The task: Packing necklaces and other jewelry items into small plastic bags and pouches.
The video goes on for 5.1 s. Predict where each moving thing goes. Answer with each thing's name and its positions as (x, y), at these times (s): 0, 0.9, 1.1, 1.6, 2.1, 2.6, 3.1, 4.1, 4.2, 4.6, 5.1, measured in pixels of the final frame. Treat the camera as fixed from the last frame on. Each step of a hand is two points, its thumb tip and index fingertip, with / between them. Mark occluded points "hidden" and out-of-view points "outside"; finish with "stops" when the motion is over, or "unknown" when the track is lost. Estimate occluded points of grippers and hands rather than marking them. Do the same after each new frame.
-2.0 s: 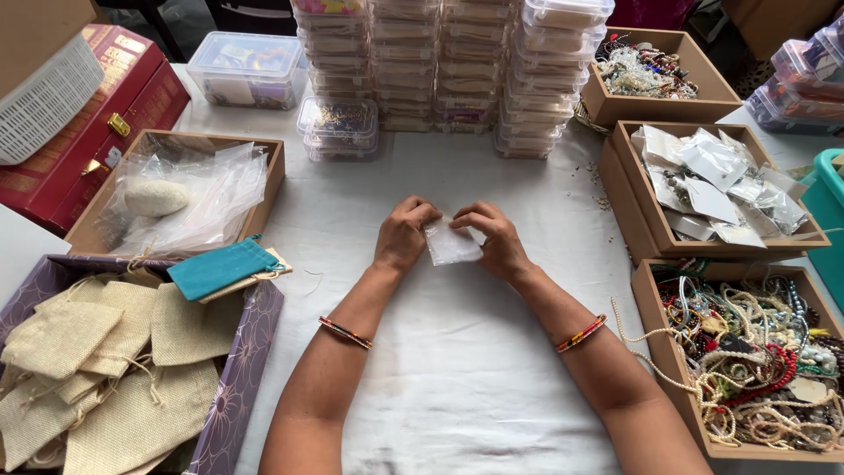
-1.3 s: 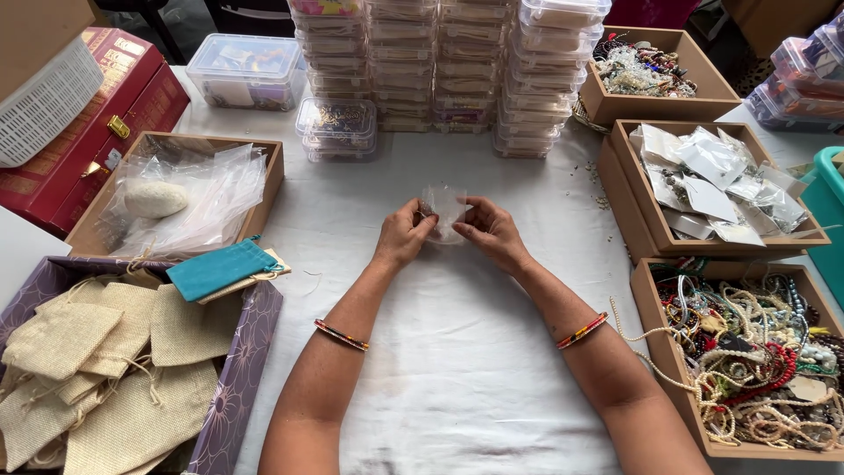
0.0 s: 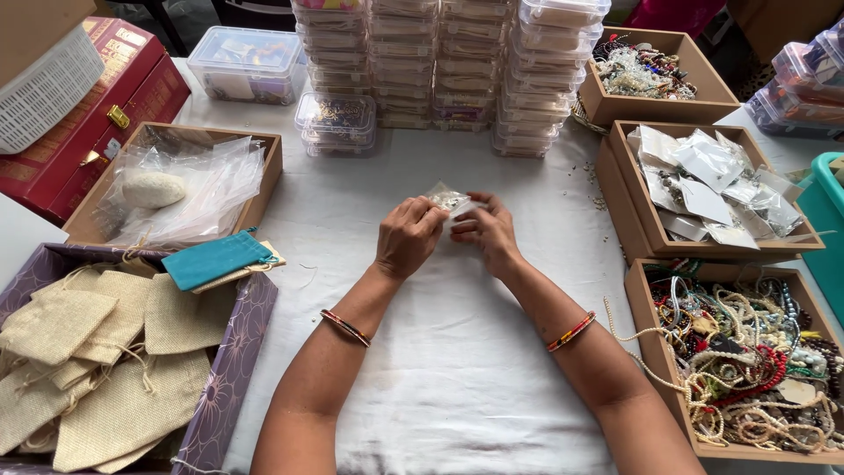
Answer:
small clear plastic bag with jewelry: (451, 205) (439, 215) (439, 216) (437, 217) (438, 221) (484, 186) (456, 216) (453, 220) (450, 226) (447, 224) (444, 235)
beige burlap drawstring pouch: (187, 317) (187, 317) (187, 317) (186, 298) (245, 168) (420, 186) (421, 181) (419, 185) (419, 185) (429, 185) (407, 188)
left hand: (442, 215)/(443, 214) (320, 240)/(324, 244) (173, 307)/(176, 295) (194, 347)/(189, 328) (255, 193)/(245, 167) (425, 243)/(414, 207) (419, 204)/(421, 205) (429, 220)/(436, 204) (424, 221)/(434, 207) (422, 221)/(415, 201) (431, 213)/(429, 205)
right hand: (470, 209)/(468, 197) (462, 217)/(456, 199) (460, 218)/(452, 201) (460, 219)/(451, 202) (461, 221)/(453, 204) (500, 198)/(501, 176) (482, 202)/(469, 192) (468, 205)/(471, 204) (463, 209)/(469, 209) (456, 209)/(467, 210) (446, 217)/(453, 207)

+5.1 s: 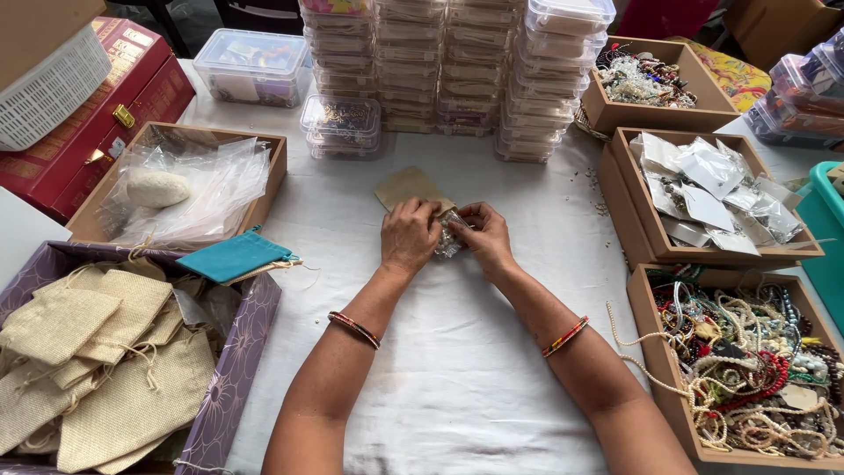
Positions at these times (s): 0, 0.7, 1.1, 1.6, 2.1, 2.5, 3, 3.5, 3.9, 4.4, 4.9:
beige burlap drawstring pouch: (413, 193) (438, 195) (438, 195) (437, 197) (440, 199) (436, 201) (446, 206) (444, 217) (446, 208) stops
left hand: (436, 218)/(434, 210) (420, 225)/(419, 213) (421, 227)/(420, 211) (422, 238)/(419, 211) (415, 214)/(416, 210) (446, 240)/(437, 222) (452, 249)/(445, 245) (430, 247)/(439, 236) (440, 247)/(449, 242) (435, 253)/(438, 230) (438, 233)/(440, 227)
right hand: (451, 222)/(458, 212) (450, 234)/(462, 212) (448, 225)/(447, 213) (464, 223)/(459, 201) (469, 225)/(469, 210) (471, 228)/(469, 219) (461, 228)/(456, 225) (481, 244)/(470, 233) (460, 236)/(455, 229) (454, 249)/(449, 218) (453, 252)/(451, 228)

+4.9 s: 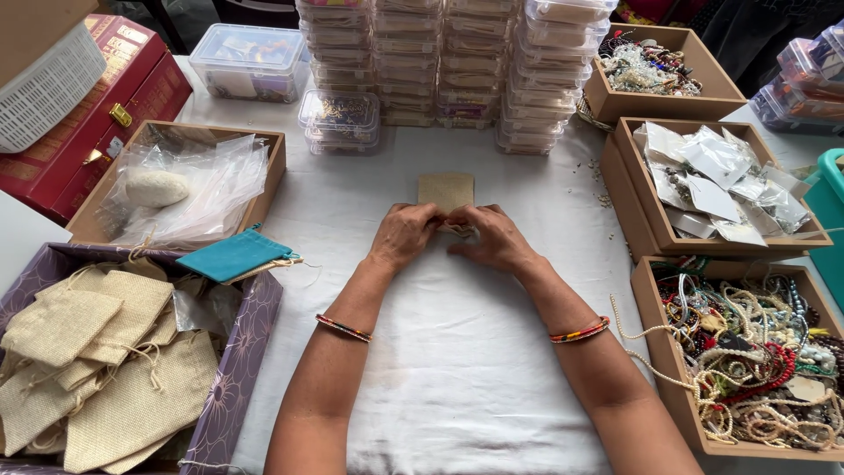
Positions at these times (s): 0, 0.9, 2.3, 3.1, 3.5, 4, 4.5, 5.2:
beige burlap drawstring pouch: (446, 198) (447, 203) (450, 224) (444, 221) (446, 234) (444, 236) (445, 228) (448, 231)
left hand: (440, 224)/(441, 218) (436, 223)/(440, 220) (443, 216)/(439, 213) (440, 217)/(434, 216) (457, 226)/(445, 224) (449, 219)/(437, 221) (444, 214)/(438, 216) (449, 222)/(439, 215)
right hand: (454, 243)/(452, 219) (450, 234)/(453, 226) (455, 219)/(456, 189) (454, 230)/(457, 211) (456, 225)/(455, 228) (455, 223)/(460, 214) (462, 216)/(470, 210) (454, 226)/(453, 219)

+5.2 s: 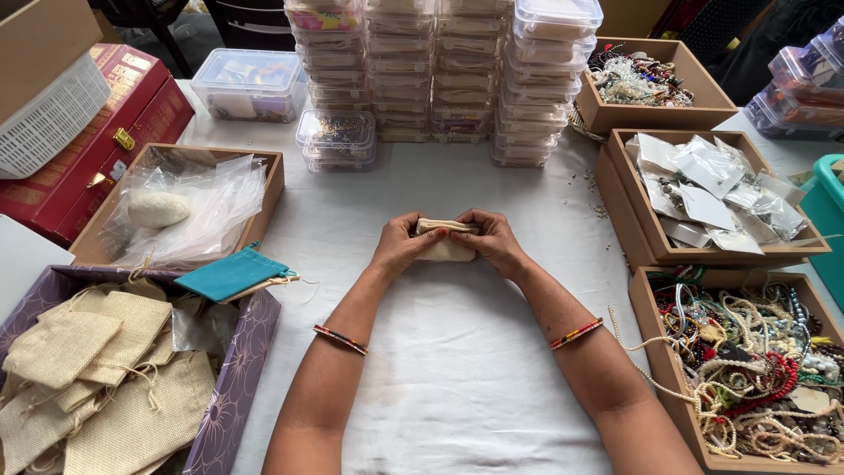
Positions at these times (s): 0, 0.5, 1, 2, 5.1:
beige burlap drawstring pouch: (446, 240) (441, 239) (431, 232) (444, 233) (444, 243)
left hand: (447, 231)/(437, 225) (436, 219)/(423, 196) (407, 216)/(422, 213) (435, 218)/(438, 211) outside/(111, 383)

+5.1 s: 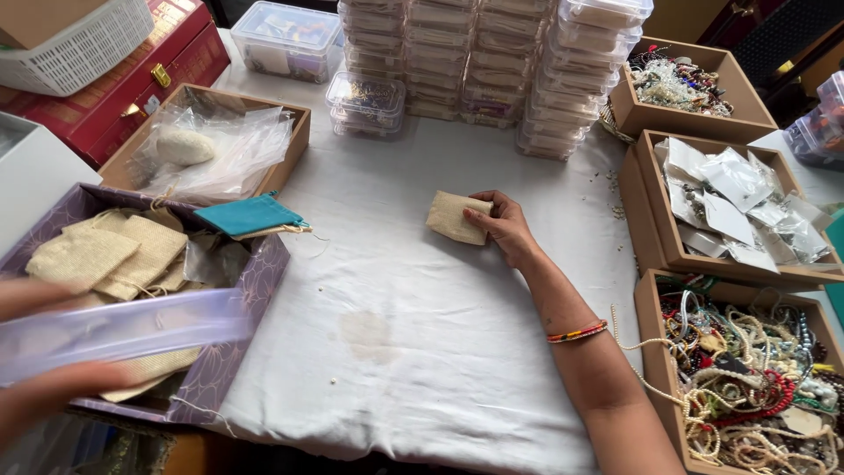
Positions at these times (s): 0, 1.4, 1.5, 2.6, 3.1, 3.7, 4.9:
beige burlap drawstring pouch: (458, 218) (513, 164) (500, 169) (452, 217) (450, 213) (448, 211) (467, 203)
small clear plastic hinged box: (132, 330) (444, 182) (451, 187) (456, 204) (453, 198) (455, 198) (467, 199)
left hand: (186, 365)/(159, 268) (439, 227)/(422, 165) (439, 234)/(425, 163) (434, 247)/(440, 205) (446, 243)/(445, 200) (449, 243)/(437, 177) (450, 215)/(449, 193)
right hand: (465, 210)/(471, 199) (523, 183)/(547, 161) (513, 187)/(536, 165) (470, 212)/(474, 201) (458, 218)/(469, 209) (453, 229)/(459, 211) (473, 213)/(483, 187)

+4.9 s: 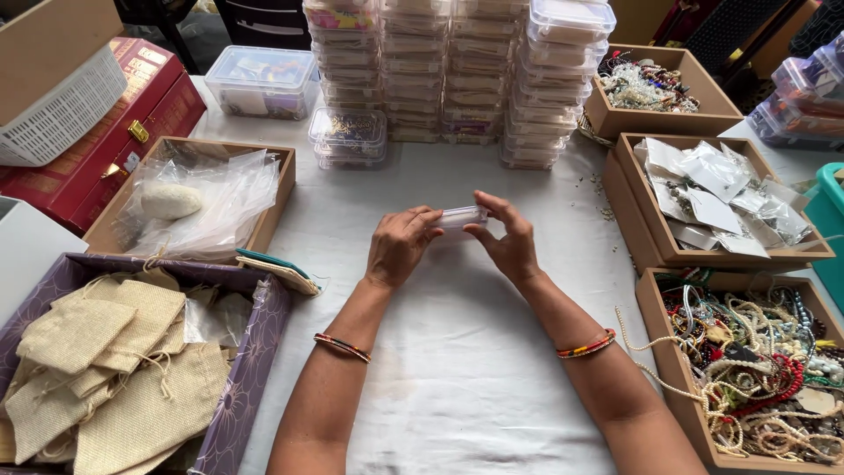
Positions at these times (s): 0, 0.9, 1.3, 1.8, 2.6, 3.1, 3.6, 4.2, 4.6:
beige burlap drawstring pouch: (458, 220) (450, 200) (459, 152) stops
small clear plastic hinged box: (458, 218) (449, 200) (457, 152) stops
teal pouch stacked on beige pouches: (278, 270) (278, 270) (278, 270) (278, 270) (166, 372) stops
cream bead necklace: hidden hidden hidden hidden hidden hidden (747, 328) (763, 263) (538, 202)
left hand: (441, 233)/(438, 213) (434, 246)/(424, 204) (436, 242)/(428, 219) (439, 241)/(430, 220) (438, 246)/(432, 225) (429, 243)/(423, 220) (428, 245)/(423, 224) (424, 245)/(420, 224) (399, 222)/(395, 204)
right hand: (463, 229)/(470, 203) (469, 218)/(449, 200) (454, 177)/(456, 153) (438, 181)/(432, 151) (237, 412)/(172, 350) (698, 275)/(692, 237) (749, 318)/(735, 303) (816, 195)/(813, 190) (577, 138)/(580, 124)

